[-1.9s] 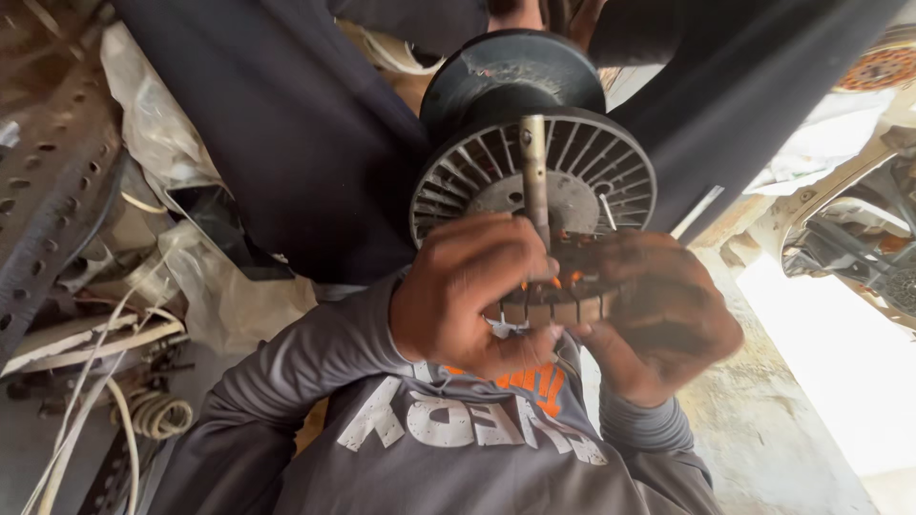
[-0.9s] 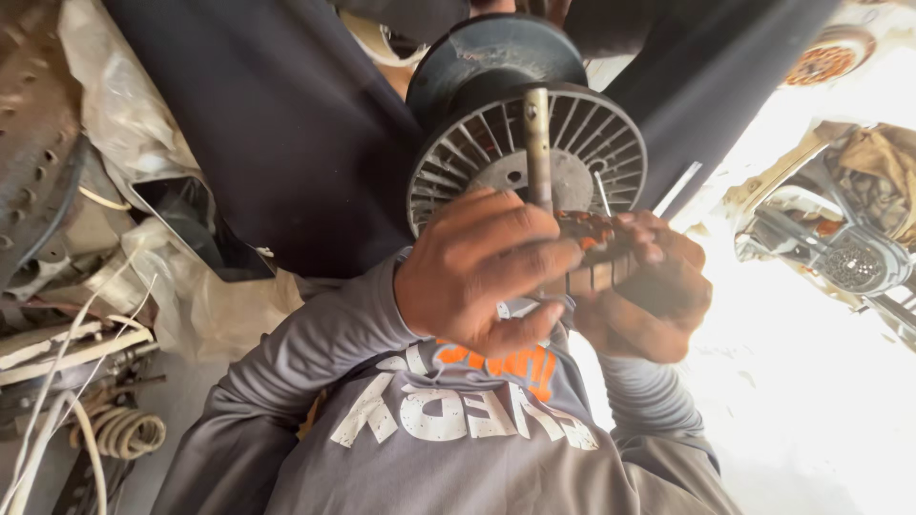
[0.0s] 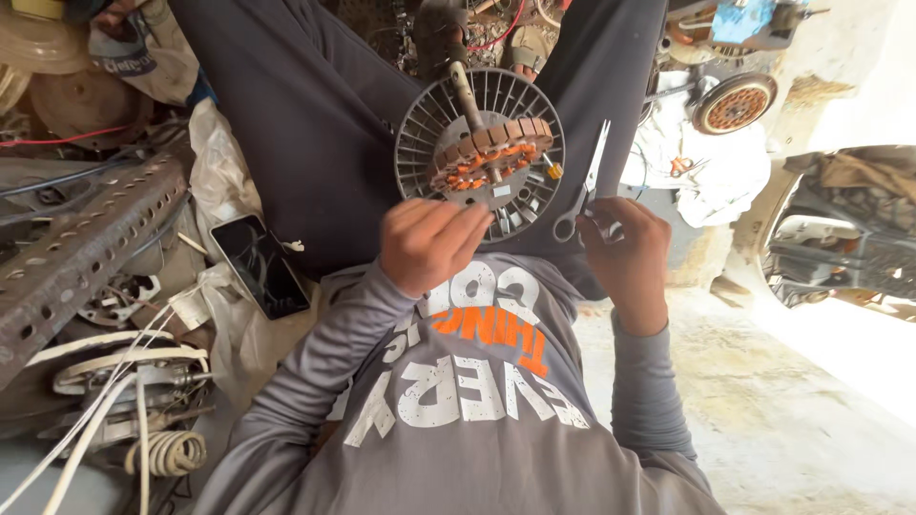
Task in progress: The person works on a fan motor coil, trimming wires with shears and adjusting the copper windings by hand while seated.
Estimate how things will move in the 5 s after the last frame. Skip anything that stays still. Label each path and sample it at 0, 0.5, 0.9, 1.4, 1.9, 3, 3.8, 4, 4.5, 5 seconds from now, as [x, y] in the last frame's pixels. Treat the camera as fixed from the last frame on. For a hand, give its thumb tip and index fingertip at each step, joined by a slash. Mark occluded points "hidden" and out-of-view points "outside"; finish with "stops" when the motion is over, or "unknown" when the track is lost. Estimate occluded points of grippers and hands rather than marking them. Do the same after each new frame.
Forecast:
metal scissors: [590, 190] [594, 184] [560, 221] [536, 216] [578, 232] [527, 263] [573, 197] [547, 187] [629, 189] [599, 243]
small white insulation paper piece: hidden hidden hidden hidden hidden hidden hidden hidden [548, 212] [514, 258]
left hand: [493, 218]/[485, 201] [496, 206]/[501, 190] [507, 237]/[508, 224] [521, 274]/[520, 267] [521, 264]/[514, 261] [512, 242]/[510, 242] [447, 200]/[435, 195] [438, 200]/[433, 194] [438, 204]/[433, 193] [512, 258]/[511, 261]
right hand: [581, 218]/[592, 206] [577, 232]/[607, 194] [562, 258]/[578, 213] [521, 270]/[528, 231] [522, 267]/[553, 235] [531, 324]/[530, 272] [560, 209]/[577, 193] [562, 203]/[566, 179] [557, 213]/[584, 194] [520, 266]/[548, 239]

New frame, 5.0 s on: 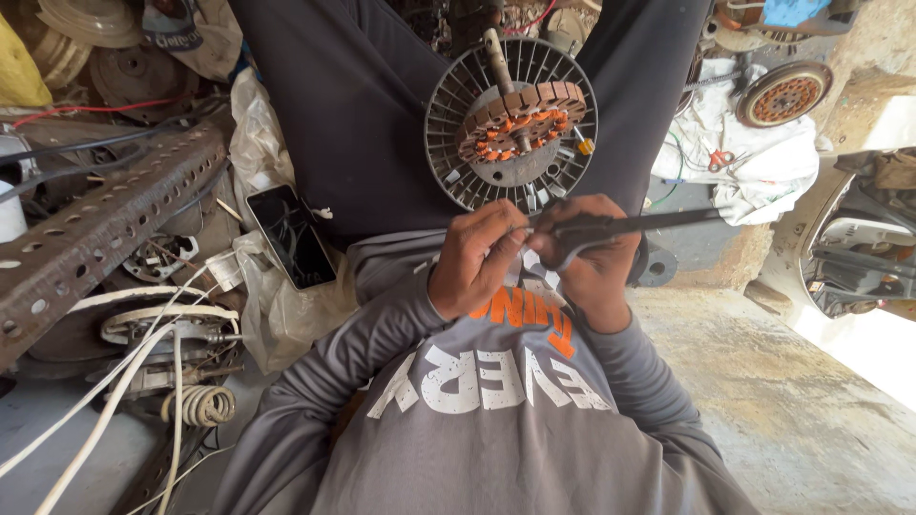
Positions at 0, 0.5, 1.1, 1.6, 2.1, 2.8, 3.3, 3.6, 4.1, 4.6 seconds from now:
metal scissors: [615, 226] [540, 246] [529, 254] [532, 253] [525, 256] [521, 254] [526, 252] [521, 244] [650, 182] [554, 168]
left hand: [522, 229]/[521, 235] [501, 204]/[505, 212] [498, 210]/[500, 225] [502, 217]/[507, 228] [499, 211]/[498, 228] [488, 202]/[491, 222] [494, 206]/[493, 232] [491, 204]/[496, 227] [461, 181]/[461, 181] [455, 166]/[438, 157]
right hand: [530, 240]/[561, 214] [519, 295]/[544, 262] [518, 307]/[548, 286] [518, 316]/[537, 278] [513, 314]/[541, 291] [512, 311]/[538, 287] [511, 306]/[540, 282] [512, 301]/[533, 267] [593, 198]/[615, 185] [579, 179]/[575, 153]

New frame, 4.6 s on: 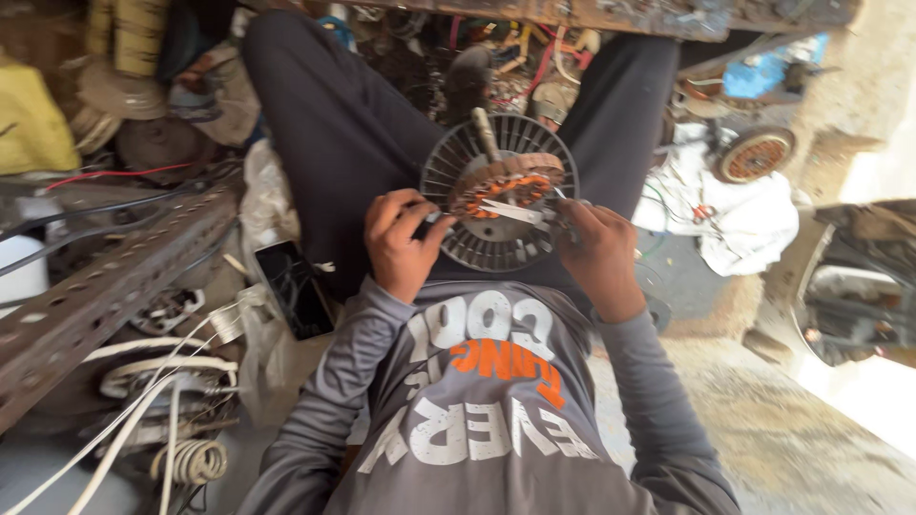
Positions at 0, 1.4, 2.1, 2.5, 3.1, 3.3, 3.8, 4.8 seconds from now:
metal scissors: [541, 219] [524, 279] [523, 297] [527, 298] [524, 301] [526, 299] [533, 294] [565, 256]
left hand: [450, 219]/[434, 211] [487, 268]/[480, 269] [489, 270]/[484, 270] [491, 267]/[488, 270] [497, 265]/[492, 267] [496, 267]/[491, 269] [488, 263]/[490, 274] [442, 214]/[435, 209]
right hand: [564, 229]/[559, 205] [502, 334]/[529, 297] [525, 344]/[530, 303] [528, 346]/[536, 306] [521, 351]/[544, 323] [525, 351]/[537, 317] [530, 339]/[553, 315] [558, 258]/[566, 241]

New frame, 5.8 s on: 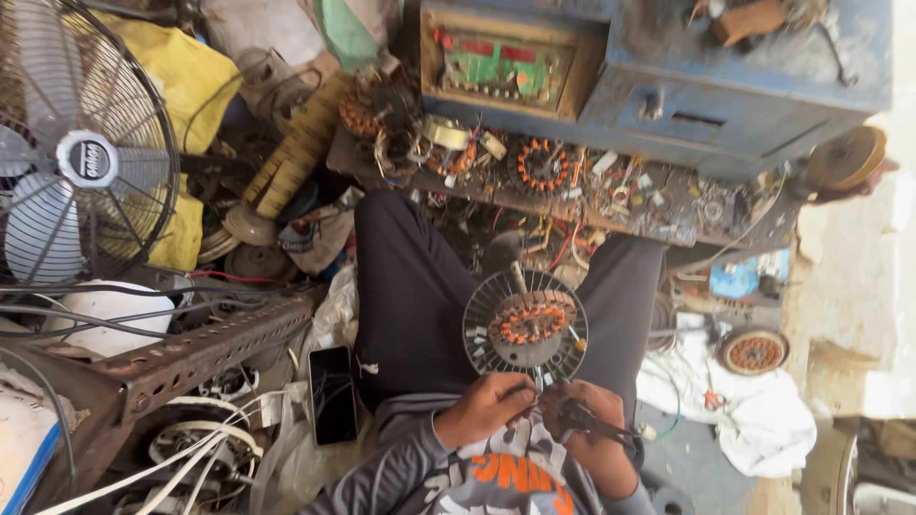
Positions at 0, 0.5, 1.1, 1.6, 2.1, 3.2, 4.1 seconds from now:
metal scissors: [590, 422] [548, 397] [535, 389] [536, 397] [540, 394] [542, 395] [543, 384]
left hand: [536, 394]/[536, 403] [510, 378]/[511, 380] [509, 353]/[508, 355] [513, 353]/[508, 355] [514, 346]/[512, 355] [518, 353]/[516, 371] [490, 335]/[482, 333]
right hand: [544, 410]/[554, 398] [515, 386]/[534, 376] [512, 446]/[545, 422] [515, 447]/[537, 418] [518, 436]/[551, 412] [525, 435]/[552, 415] [560, 388]/[553, 364]

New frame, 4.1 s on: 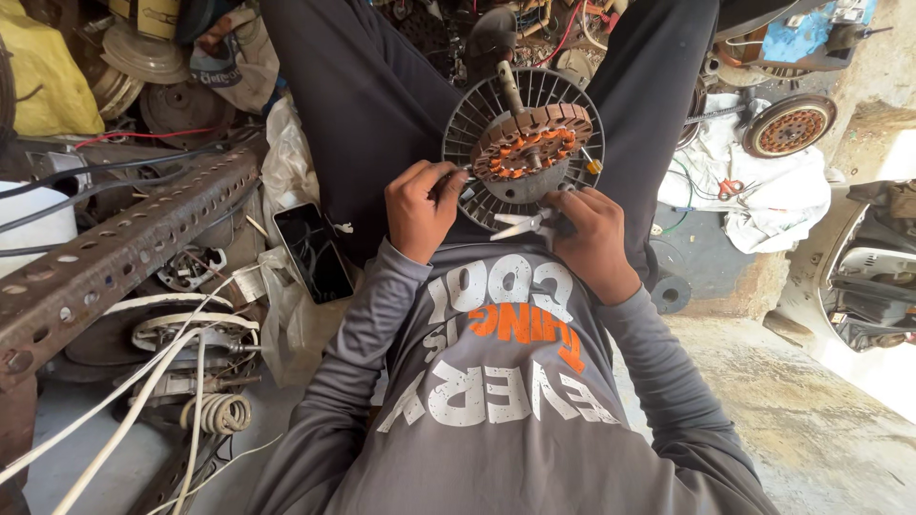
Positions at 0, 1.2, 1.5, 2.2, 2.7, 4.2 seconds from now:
metal scissors: [535, 223] [547, 219] [530, 230] [615, 202] [562, 241] [539, 252]
left hand: [465, 173]/[455, 171] [485, 210]/[481, 207] [519, 246]/[517, 232] [534, 239]/[528, 214] [513, 226]/[515, 240] [494, 211]/[496, 226]
right hand: [556, 225]/[547, 200] [547, 218]/[544, 202] [544, 225]/[538, 205] [552, 224]/[569, 209] [517, 253]/[565, 217] [520, 302]/[556, 276]

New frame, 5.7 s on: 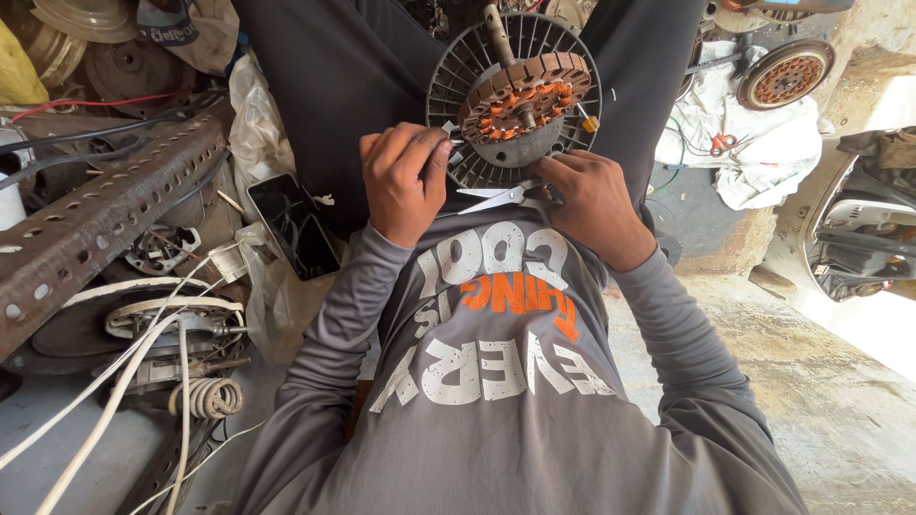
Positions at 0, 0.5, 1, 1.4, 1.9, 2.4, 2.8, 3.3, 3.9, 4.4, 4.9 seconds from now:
metal scissors: [515, 195] [607, 158] [514, 218] [507, 226] [510, 226] [514, 223] [585, 198] [530, 190] [587, 225] [634, 185] [553, 225]
small white insulation paper piece: hidden [521, 198] [465, 168] [466, 167] [465, 163] [463, 159] hidden hidden hidden hidden hidden
small white insulation paper piece: hidden hidden hidden hidden hidden hidden hidden hidden [537, 206] [531, 216] [511, 198]
left hand: [449, 140]/[443, 137] [515, 200]/[515, 195] [469, 178]/[474, 183] [470, 178]/[474, 178] [473, 181]/[478, 180] [474, 177]/[479, 192] [460, 160]/[458, 169] [436, 136]/[432, 131] [524, 202]/[530, 203] [534, 215]/[527, 214] [508, 195]/[505, 208]
right hand: [532, 195]/[535, 173] [525, 208]/[546, 179] [497, 277]/[545, 247] [485, 287]/[532, 256] [493, 286]/[530, 251] [496, 280]/[537, 247] [542, 217]/[566, 202] [552, 195]/[546, 173] [548, 216]/[557, 204] [539, 226]/[566, 200] [507, 256]/[553, 229]

